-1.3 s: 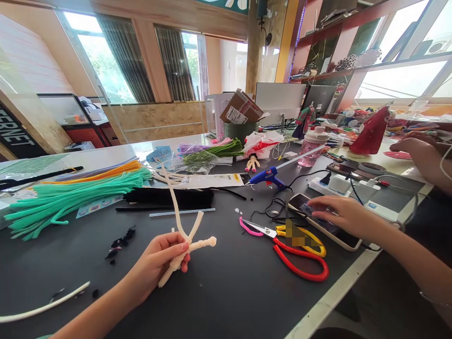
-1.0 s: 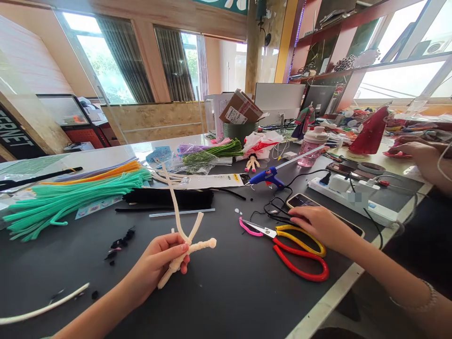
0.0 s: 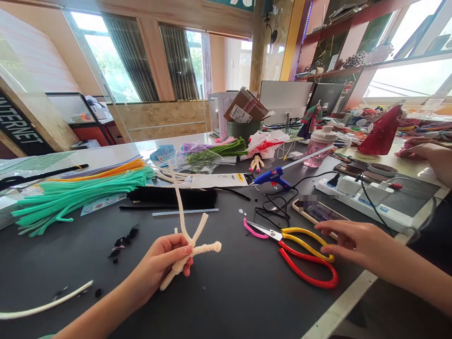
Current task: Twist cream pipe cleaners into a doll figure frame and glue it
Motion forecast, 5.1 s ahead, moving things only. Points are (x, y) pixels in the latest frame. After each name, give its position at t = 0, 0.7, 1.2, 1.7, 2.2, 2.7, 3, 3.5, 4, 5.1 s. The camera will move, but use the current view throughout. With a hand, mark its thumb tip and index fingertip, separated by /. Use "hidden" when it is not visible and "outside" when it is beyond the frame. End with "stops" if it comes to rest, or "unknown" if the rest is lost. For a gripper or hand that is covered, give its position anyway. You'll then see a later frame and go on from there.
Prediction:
cream pipe cleaner doll frame: (189, 250) (190, 252) (193, 258) (190, 254) (191, 257) (204, 240) (210, 239) (215, 242) (216, 232) (212, 228)
red and yellow scissors: (297, 250) (269, 245) (256, 238) (243, 240) stops
left hand: (196, 244)/(192, 256) (197, 246)/(192, 258) (199, 258)/(192, 265) (197, 252)/(191, 261) (194, 258)/(191, 261) (205, 246)/(203, 248) (210, 246)/(209, 246) (213, 248)/(210, 253) (215, 237)/(214, 242) (207, 232)/(205, 241)
right hand: (319, 244)/(311, 231) (285, 252)/(284, 239) (255, 253)/(255, 261) unknown

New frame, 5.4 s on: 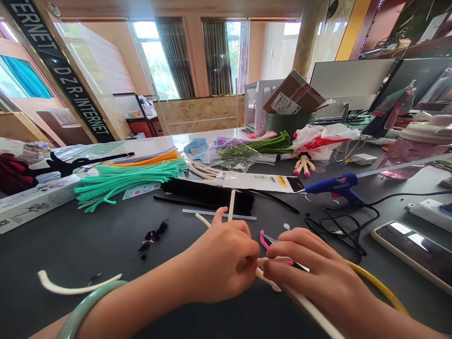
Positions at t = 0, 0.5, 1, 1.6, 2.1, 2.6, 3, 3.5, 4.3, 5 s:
cream pipe cleaner doll frame: (261, 264) (265, 270) (265, 269) (269, 282) (272, 261) (265, 248) (261, 254) (276, 277) (261, 247) (275, 274)
left hand: (247, 267)/(242, 280) (252, 274)/(249, 290) (256, 272)/(260, 280) (260, 278)/(266, 294) (274, 266)/(275, 273) (261, 244)/(266, 256) (252, 250)/(254, 265) (263, 268)/(265, 290) (252, 244)/(256, 256) (273, 273)/(272, 285)
right hand: (278, 267)/(265, 275) (265, 271)/(269, 278) (267, 270)/(269, 271) (270, 287)/(274, 281) (268, 261)/(274, 256) (274, 265)/(268, 271) (283, 272)/(267, 272) (274, 270)/(276, 270) (272, 266)/(272, 282) (273, 268)/(277, 268)

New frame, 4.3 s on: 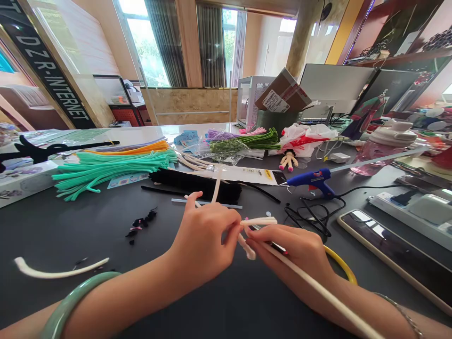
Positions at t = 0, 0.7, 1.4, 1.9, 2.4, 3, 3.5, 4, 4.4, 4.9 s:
cream pipe cleaner doll frame: (243, 227) (253, 246) (245, 226) (248, 241) (246, 228) (250, 233) (247, 225) (243, 223) (252, 242) (237, 215)
left hand: (235, 224)/(238, 236) (251, 245)/(250, 255) (248, 223)/(247, 236) (243, 237)/(237, 254) (244, 225)/(245, 239) (240, 229)/(248, 238) (244, 224)/(250, 236) (237, 217)/(241, 231) (248, 232)/(250, 251) (235, 212)/(238, 220)
right hand: (251, 241)/(251, 255) (251, 241)/(255, 243) (254, 229)/(256, 235) (258, 241)/(255, 254) (252, 234)/(260, 246) (262, 238)/(262, 254) (255, 223)/(255, 233) (257, 245)/(257, 263) (260, 218)/(263, 232) (250, 234)/(256, 257)

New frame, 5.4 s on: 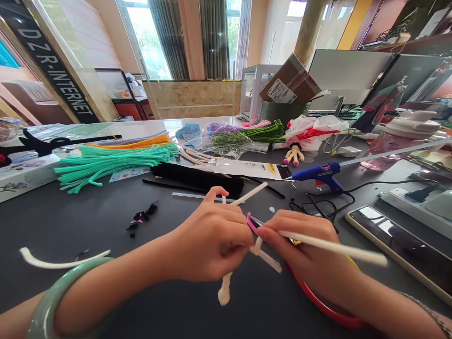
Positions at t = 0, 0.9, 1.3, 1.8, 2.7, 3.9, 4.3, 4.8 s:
cream pipe cleaner doll frame: (247, 248) (241, 223) (247, 241) (246, 229) (254, 238) (243, 238) (245, 233) (243, 223)
left hand: (243, 241)/(237, 259) (235, 220)/(240, 235) (242, 236)/(238, 255) (240, 225)/(247, 237) (251, 234)/(256, 246) (237, 229)/(242, 248) (248, 231)/(249, 244) (236, 216)/(239, 229)
right hand: (259, 229)/(274, 256) (259, 237)/(262, 260) (258, 239)/(266, 252) (257, 222)/(262, 238) (255, 218)/(260, 230) (263, 245)/(253, 250) (254, 224)/(256, 232) (253, 239)/(254, 257)

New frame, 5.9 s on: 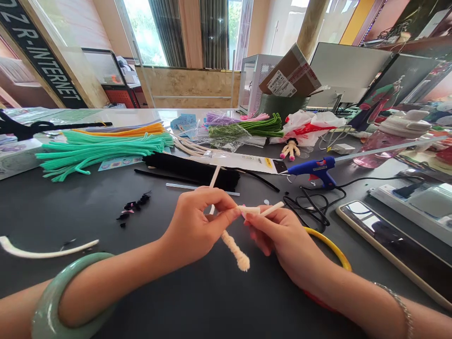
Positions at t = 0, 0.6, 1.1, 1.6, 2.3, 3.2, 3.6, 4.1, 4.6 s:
cream pipe cleaner doll frame: (235, 214) (237, 224) (240, 232) (229, 216) (226, 203) (227, 188) (231, 188) (233, 196) (231, 192)
left hand: (237, 208)/(237, 221) (234, 219)/(236, 232) (241, 227)/(244, 241) (237, 217)/(236, 224) (218, 186)/(220, 181) (237, 205)/(242, 201) (236, 201)/(242, 201) (232, 200)/(246, 198) (231, 198)/(243, 195)
right hand: (243, 213)/(253, 236) (248, 224)/(256, 245) (242, 216)/(259, 237) (254, 217)/(248, 218) (265, 203)/(263, 216) (258, 244)/(242, 240) (248, 251)/(234, 253) (247, 255)/(234, 258) (246, 241)/(229, 240)

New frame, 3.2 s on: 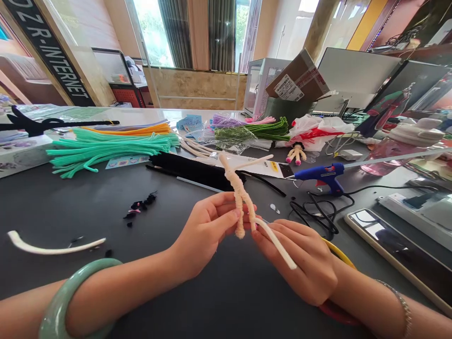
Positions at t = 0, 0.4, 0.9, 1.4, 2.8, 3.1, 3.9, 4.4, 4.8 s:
cream pipe cleaner doll frame: (239, 192) (243, 193) (243, 201) (241, 196) (231, 195) (231, 195) (228, 198) stops
left hand: (249, 210)/(254, 206) (249, 206)/(253, 206) (242, 204)/(256, 203) (241, 202)/(253, 199) (247, 207)/(247, 205) (246, 207)/(247, 207) (246, 208)/(243, 206) stops
right hand: (271, 251)/(253, 246) (260, 258)/(244, 259) (260, 262)/(244, 264) (259, 248)/(239, 245) (245, 234)/(244, 231) (247, 230)/(244, 229) (248, 227)/(244, 226) (245, 230)/(247, 231) (245, 228)/(249, 230)

